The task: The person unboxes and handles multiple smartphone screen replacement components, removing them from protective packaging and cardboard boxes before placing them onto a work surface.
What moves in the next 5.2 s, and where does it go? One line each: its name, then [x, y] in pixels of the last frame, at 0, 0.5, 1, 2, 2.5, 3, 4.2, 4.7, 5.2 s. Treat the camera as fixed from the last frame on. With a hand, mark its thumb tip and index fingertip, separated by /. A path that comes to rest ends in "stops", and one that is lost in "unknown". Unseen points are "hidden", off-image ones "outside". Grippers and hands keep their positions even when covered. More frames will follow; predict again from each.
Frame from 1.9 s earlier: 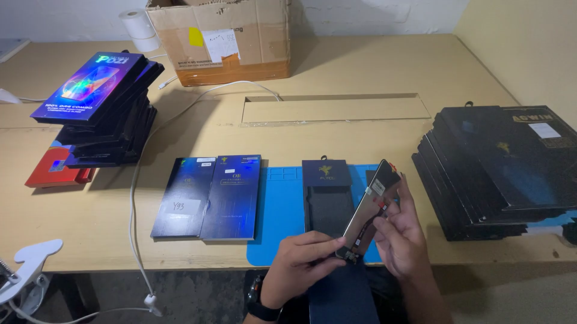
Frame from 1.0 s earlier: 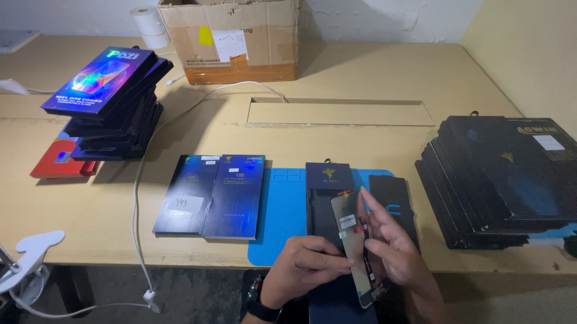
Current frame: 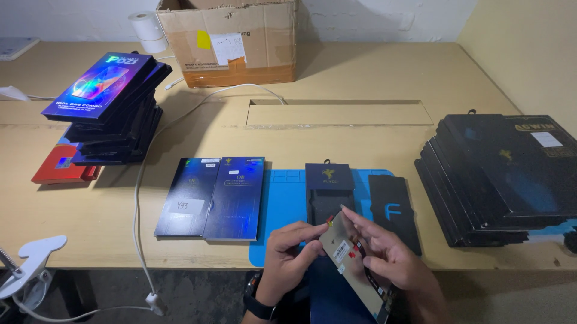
phone screen replacement panel: [357, 265] [357, 261] [366, 230] [377, 213] [352, 205] [357, 211] [353, 210] [344, 192] [373, 216]
left hand: [319, 241]/[328, 228] [322, 244]/[326, 225] [341, 252]/[349, 248] [340, 244]/[347, 232] [309, 221]/[316, 207] [317, 228]/[321, 217] [315, 228]/[316, 219] [317, 227]/[320, 225] [350, 266]/[351, 228]
right hand: [361, 257]/[344, 211] [360, 254]/[349, 206] [376, 230]/[381, 186] [407, 222]/[408, 180] [406, 210]/[402, 194] [408, 213]/[412, 214] [401, 211]/[391, 201] [395, 214]/[373, 193] [387, 226]/[376, 204]

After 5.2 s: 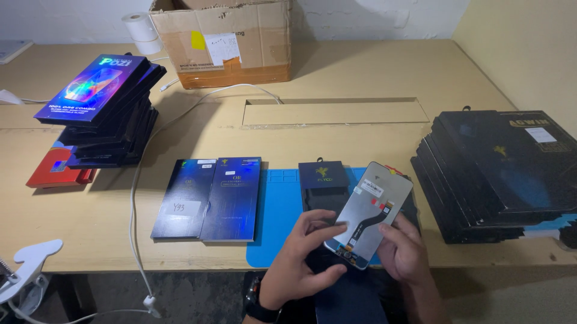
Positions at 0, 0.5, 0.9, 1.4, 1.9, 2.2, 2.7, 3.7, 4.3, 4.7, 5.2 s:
phone screen replacement panel: [370, 214] [355, 216] [355, 217] [360, 217] [359, 217] [351, 212] [345, 213] [349, 216] [342, 213] [328, 199] [378, 199]
left hand: [347, 265]/[347, 227] [342, 266]/[353, 234] [346, 276]/[353, 231] [344, 275]/[354, 235] [343, 272]/[353, 235] [341, 268]/[347, 230] [334, 250]/[338, 224] [338, 255]/[346, 234] [332, 250]/[335, 222] [329, 242]/[298, 197] [358, 259]/[362, 214]
right hand: [384, 224]/[373, 202] [371, 231]/[386, 191] [372, 230]/[385, 200] [372, 231]/[384, 210] [369, 234]/[356, 222] [369, 238]/[371, 206] [370, 240]/[388, 202] [365, 237]/[355, 218] [372, 235]/[389, 195] [348, 248]/[343, 212] [371, 228]/[366, 216]

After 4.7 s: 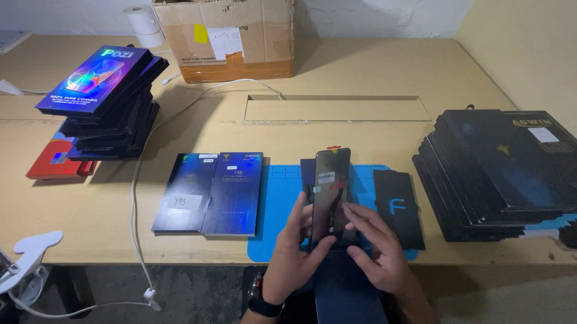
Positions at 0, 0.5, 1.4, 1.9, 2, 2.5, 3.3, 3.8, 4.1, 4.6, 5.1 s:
phone screen replacement panel: [331, 196] [380, 197] [341, 200] [331, 197] [331, 197] [327, 199] [331, 200] hidden hidden hidden hidden
dark blue FLYCDI flip-open box: [335, 265] [335, 265] [317, 204] [327, 207] [326, 208] [327, 211] [332, 205] stops
black foam insert: [398, 209] [398, 209] [398, 209] [398, 209] [398, 209] [398, 209] [369, 192] [315, 202] [319, 203] [323, 202] [327, 209]
left hand: [331, 238]/[301, 193] [360, 256]/[365, 211] [304, 230]/[313, 146] [310, 226]/[313, 147] [312, 226]/[314, 147] [319, 211]/[316, 168] [319, 211]/[315, 156] [316, 219]/[315, 165] [316, 219]/[314, 165] [316, 215]/[318, 164] [319, 227]/[319, 165]
right hand: [349, 245]/[345, 209] [372, 226]/[367, 214] [353, 206]/[353, 170] [338, 204]/[343, 171] [336, 205]/[343, 172] [332, 217]/[346, 194] [392, 220]/[388, 209] [330, 241]/[325, 231] [336, 237]/[326, 218] [344, 229]/[329, 200] [358, 222]/[349, 202]

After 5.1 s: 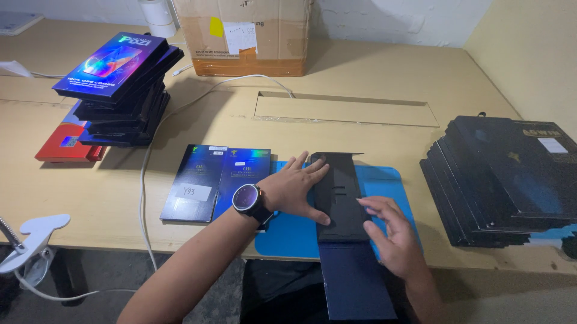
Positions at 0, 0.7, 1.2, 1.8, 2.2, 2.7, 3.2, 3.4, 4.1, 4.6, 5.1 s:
dark blue FLYCDI flip-open box: [340, 205] [340, 202] [340, 201] [337, 202] [345, 198] [358, 208] [318, 261] [315, 264] [397, 245] [391, 247] [390, 245]
blue holographic OE box sleeve: [245, 171] [245, 171] [245, 171] [245, 171] [245, 171] [245, 171] [245, 171] [245, 171] [244, 187] [249, 191] [274, 198]
left hand: [328, 224]/[330, 164] [322, 191]/[322, 173] [322, 164]/[325, 162] [323, 198]/[324, 175] [330, 197]/[333, 175] [340, 211]/[344, 190] [303, 263]/[302, 223] [302, 254]/[302, 225] [275, 217]/[270, 201] [271, 237]/[241, 194] [301, 218]/[268, 206]
right hand: [367, 221]/[359, 201] [409, 249]/[390, 265] [384, 229]/[374, 228] [348, 193]/[356, 174] [361, 183]/[369, 168] [371, 200]/[360, 192] [330, 261]/[327, 266] [328, 263]/[319, 259] [419, 231]/[414, 225] [409, 235]/[400, 230] [410, 232]/[400, 224]

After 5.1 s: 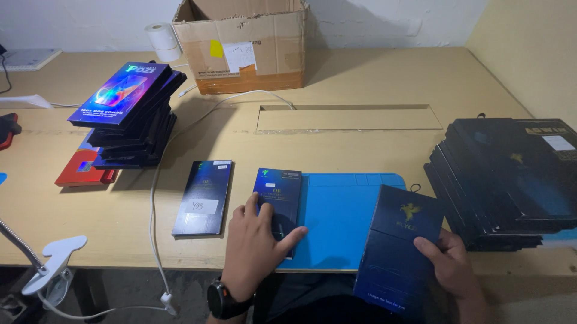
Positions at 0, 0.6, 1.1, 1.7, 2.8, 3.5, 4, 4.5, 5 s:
dark blue FLYCDI flip-open box: [398, 250] [404, 243] [409, 234] [419, 217] [403, 211] [399, 222] [389, 228] hidden hidden
blue holographic OE box sleeve: [276, 209] [298, 254] [330, 284] [356, 276] [338, 260] [342, 259] [341, 257] [366, 252] [361, 300]
left hand: [305, 227]/[273, 217] [292, 298]/[283, 230] outside/[323, 256] outside/[350, 257] [335, 298]/[337, 245] [343, 295]/[344, 243] [339, 291]/[345, 242] [362, 273]/[347, 220] [345, 300]/[316, 263]
right hand: [417, 237]/[407, 229] [426, 233]/[430, 249] [431, 223]/[425, 229] [434, 220]/[430, 227] [399, 231]/[412, 265] [419, 240]/[434, 213] [407, 246]/[416, 222] [407, 242]/[407, 216] [385, 274]/[369, 258]

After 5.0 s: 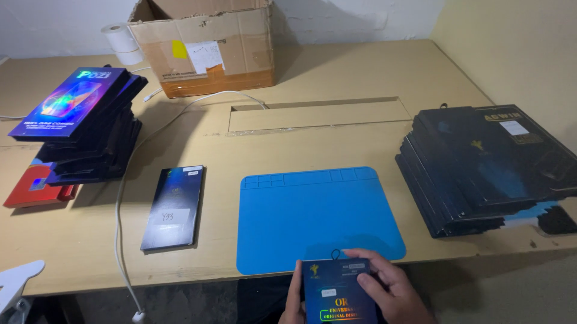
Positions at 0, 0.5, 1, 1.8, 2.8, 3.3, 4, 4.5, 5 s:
blue holographic OE box sleeve: [340, 299] [337, 278] [418, 224] [497, 149] [462, 169] stops
blue holographic box labelled Y93: [174, 208] [174, 208] [174, 208] [174, 208] [174, 208] [174, 208] [248, 189] [321, 240] [311, 237]
left hand: [325, 299]/[296, 264] [327, 281]/[285, 242] [407, 259]/[356, 190] [484, 194]/[445, 152] [537, 264]/[512, 200] [346, 219]/[337, 188] [266, 214]/[240, 189] [308, 271]/[308, 227] [282, 256]/[296, 214]
right hand: [361, 270]/[346, 255] [372, 302]/[377, 246] [430, 301]/[455, 263] [516, 206]/[535, 171] unknown

